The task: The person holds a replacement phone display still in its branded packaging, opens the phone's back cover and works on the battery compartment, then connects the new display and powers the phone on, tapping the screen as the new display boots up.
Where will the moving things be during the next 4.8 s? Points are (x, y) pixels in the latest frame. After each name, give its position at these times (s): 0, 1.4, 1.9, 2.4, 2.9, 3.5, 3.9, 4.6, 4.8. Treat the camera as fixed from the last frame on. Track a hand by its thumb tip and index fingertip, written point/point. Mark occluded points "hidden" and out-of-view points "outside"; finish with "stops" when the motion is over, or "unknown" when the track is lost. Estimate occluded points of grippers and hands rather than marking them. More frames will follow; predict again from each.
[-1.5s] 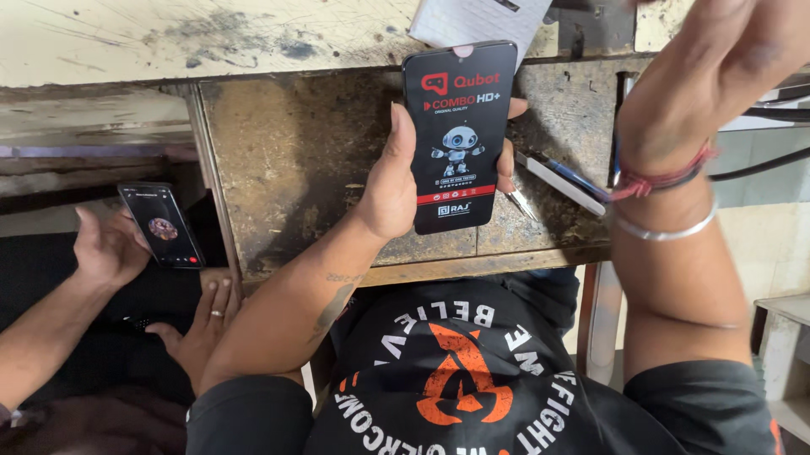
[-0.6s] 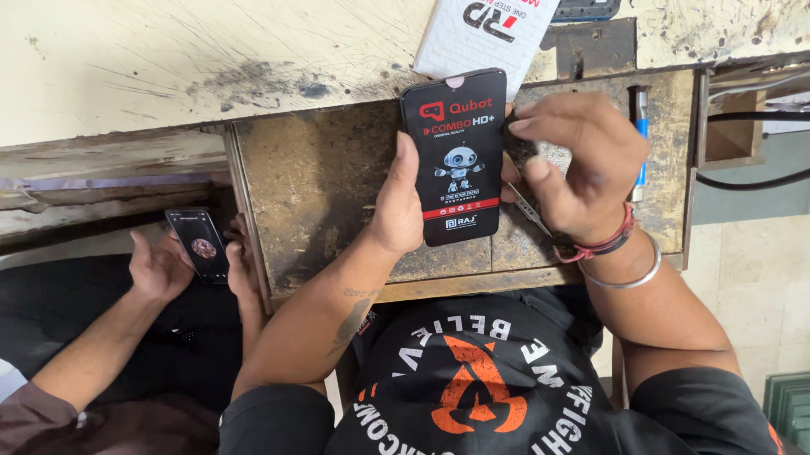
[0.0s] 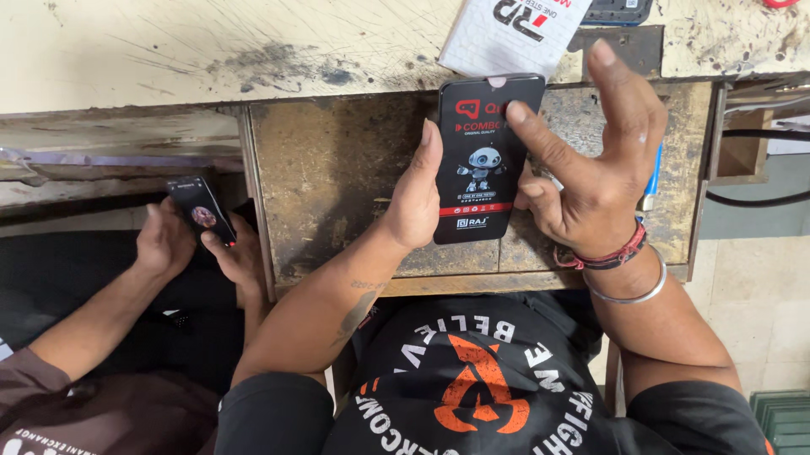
smartphone with printed display film: (482, 159) (485, 157) (489, 163) (487, 162) (487, 160) (461, 140) stops
left hand: (420, 124)/(505, 129) (425, 131)/(484, 118) (432, 130)/(510, 135) (424, 125)/(516, 141) (419, 124)/(513, 131) (389, 113)/(486, 98) (388, 112)/(493, 104) (388, 110)/(489, 104) (388, 108)/(496, 113)
right hand: (520, 183)/(517, 113) (508, 208)/(494, 156) (529, 180)/(530, 108) (554, 179)/(549, 111) (543, 196)/(524, 144) (486, 261)/(463, 219) (527, 203)/(507, 141) (497, 223)/(481, 166) (539, 181)/(522, 118)

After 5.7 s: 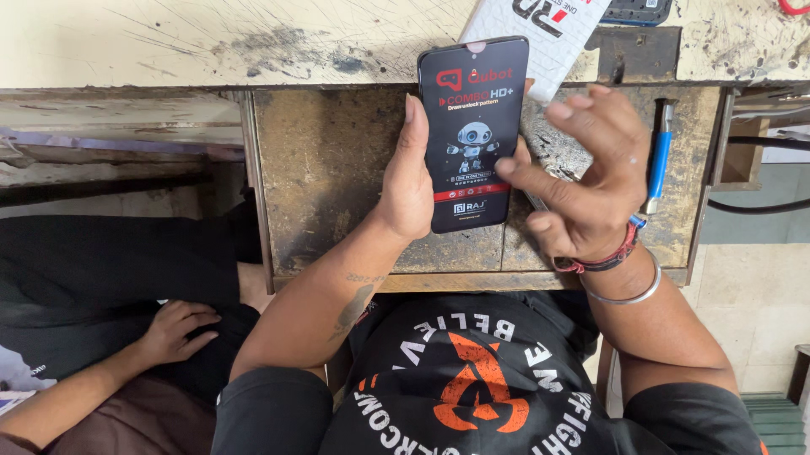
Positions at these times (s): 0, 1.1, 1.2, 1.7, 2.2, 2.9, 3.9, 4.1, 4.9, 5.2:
smartphone with printed display film: (472, 135) (461, 129) (461, 128) (463, 131) (464, 132) (476, 134) (447, 119) stops
left hand: (398, 97)/(505, 95) (385, 90)/(500, 80) (387, 94)/(497, 81) (391, 96)/(492, 78) (391, 99)/(496, 82) (404, 104)/(505, 108) (367, 89)/(488, 67) stops
right hand: (526, 225)/(501, 166) (509, 199)/(497, 154) (508, 205)/(496, 159) (513, 221)/(493, 172) (518, 223)/(495, 174) (462, 228)/(453, 162) (525, 214)/(503, 165) (544, 205)/(517, 159) (477, 240)/(464, 214) (502, 231)/(481, 199)

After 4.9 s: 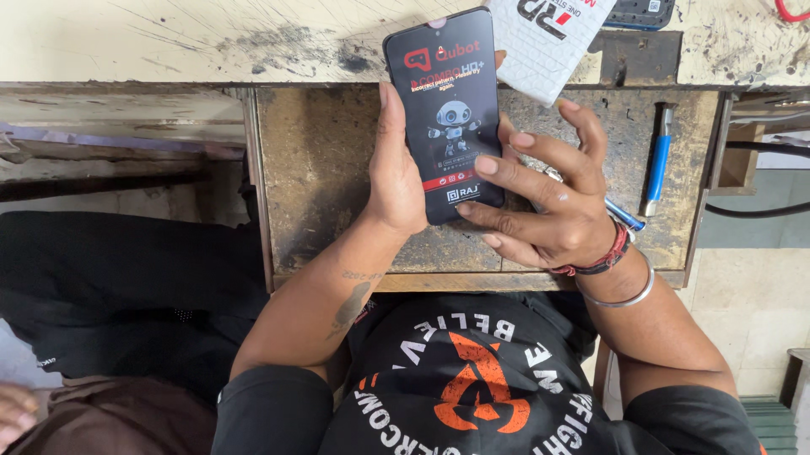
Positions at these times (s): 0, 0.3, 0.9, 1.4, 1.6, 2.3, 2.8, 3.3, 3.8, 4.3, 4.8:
right hand: (479, 238)/(466, 213) (505, 229)/(484, 198) (486, 232)/(469, 209) (506, 222)/(487, 194) (504, 222)/(484, 191) (504, 221)/(483, 186) (498, 224)/(478, 198) (502, 219)/(481, 194) (495, 223)/(476, 199) (508, 209)/(491, 174) (511, 205)/(491, 170)

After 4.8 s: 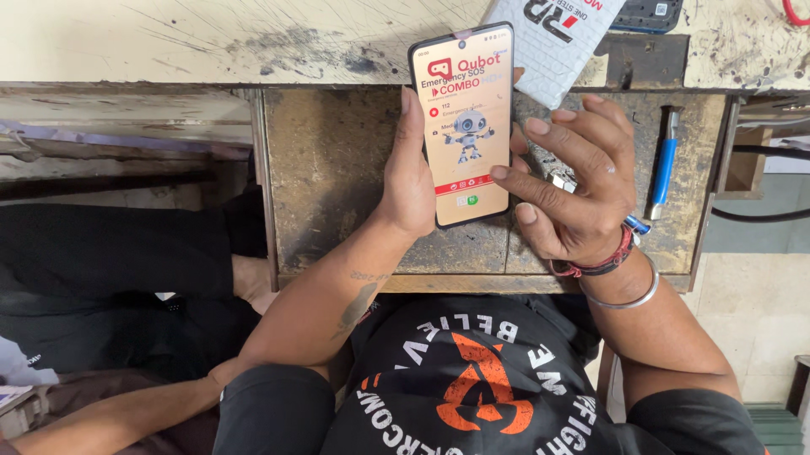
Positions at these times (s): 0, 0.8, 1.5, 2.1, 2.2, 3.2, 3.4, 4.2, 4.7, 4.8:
left hand: (393, 93)/(496, 78) (388, 89)/(493, 71) (394, 93)/(492, 67) (398, 96)/(509, 89) (396, 94)/(508, 86) (387, 89)/(494, 77) (392, 93)/(486, 70) (414, 104)/(508, 88) (391, 91)/(502, 76) (384, 86)/(499, 71)
right hand: (516, 206)/(496, 171) (498, 220)/(480, 196) (485, 209)/(472, 189) (504, 191)/(488, 161) (509, 188)/(494, 159) (483, 224)/(470, 202) (470, 223)/(456, 203) (479, 206)/(467, 179) (512, 202)/(498, 171) (501, 211)/(494, 184)

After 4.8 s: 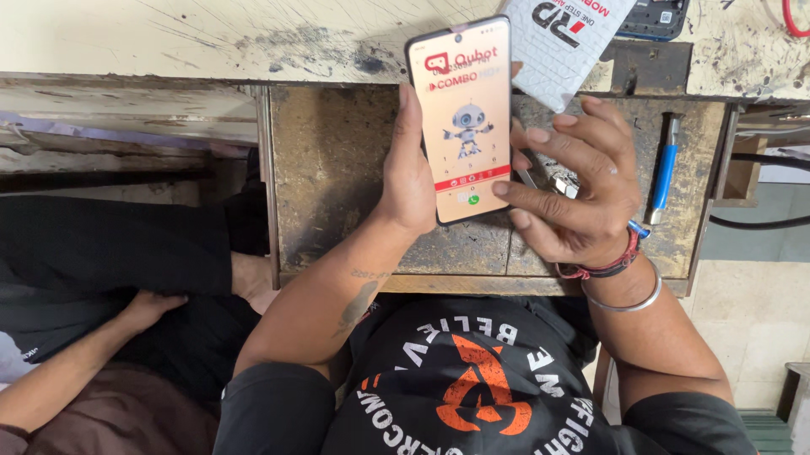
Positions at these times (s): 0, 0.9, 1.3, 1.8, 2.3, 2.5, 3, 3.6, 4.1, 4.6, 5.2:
smartphone with printed display film: (464, 123) (464, 121) (464, 121) (467, 125) (479, 132) (486, 128) (459, 115) (445, 125) (412, 139) (434, 132) (440, 133)
white mobile LCD box: (566, 37) (566, 37) (566, 37) (566, 37) (566, 37) (566, 37) (566, 37) outside outside stops
blue and black phone back frame: (656, 19) (656, 19) (656, 19) (656, 19) (656, 19) (656, 19) (656, 19) (656, 19) (656, 19) outside outside
left hand: (392, 87)/(505, 75) (390, 91)/(501, 82) (388, 92)/(505, 84) (390, 102)/(506, 84) (405, 104)/(515, 99) (419, 113)/(504, 91) (514, 155)/(468, 67) (477, 132)/(456, 59) (427, 170)/(441, 59) (451, 145)/(465, 58) (456, 146)/(473, 60)
right hand: (505, 213)/(498, 187) (490, 205)/(538, 152) (545, 174)/(581, 142) (516, 175)/(521, 157) (513, 176)/(510, 183) (521, 171)/(514, 166) (499, 194)/(514, 168) (590, 78)/(587, 62) (522, 113)/(522, 86) (627, 45)/(617, 21) (650, 22)/(655, 7)

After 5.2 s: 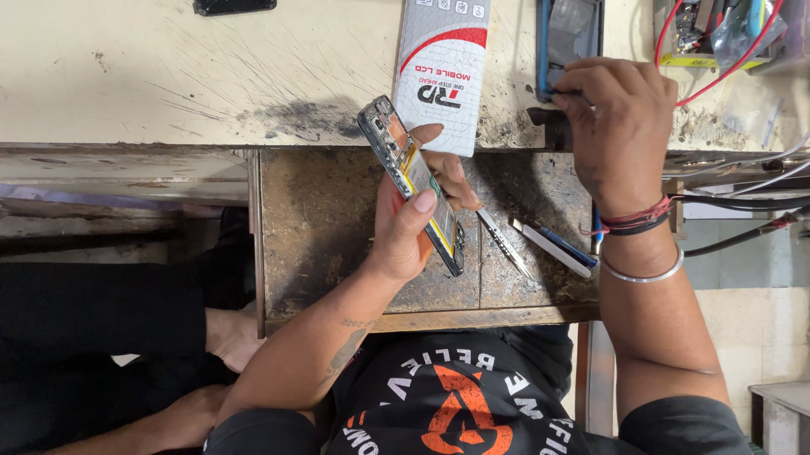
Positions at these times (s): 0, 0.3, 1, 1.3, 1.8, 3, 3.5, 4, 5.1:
smartphone with printed display film: (413, 186) (414, 185) (419, 186) (426, 190) (433, 201) (438, 206) (472, 223) (468, 248) (466, 321)
blue and black phone back frame: (570, 32) (581, 25) (647, 63) (488, 183) (445, 191) (447, 196) (485, 211) (481, 237) (469, 312)
left hand: (426, 195)/(435, 129) (428, 196)/(438, 128) (425, 191)/(447, 127) (435, 200)/(461, 130) (436, 209)/(464, 124) (468, 221)/(457, 149) (438, 200)/(462, 140) (460, 214)/(495, 177) (419, 272)/(488, 266)
right hand: (566, 99)/(566, 89) (595, 85)/(602, 80) (642, 153)/(656, 150) (527, 260)/(532, 265) (491, 271)/(492, 267) (478, 246)/(479, 218) (502, 259)/(501, 224) (496, 282)/(483, 251) (512, 292)/(517, 268)

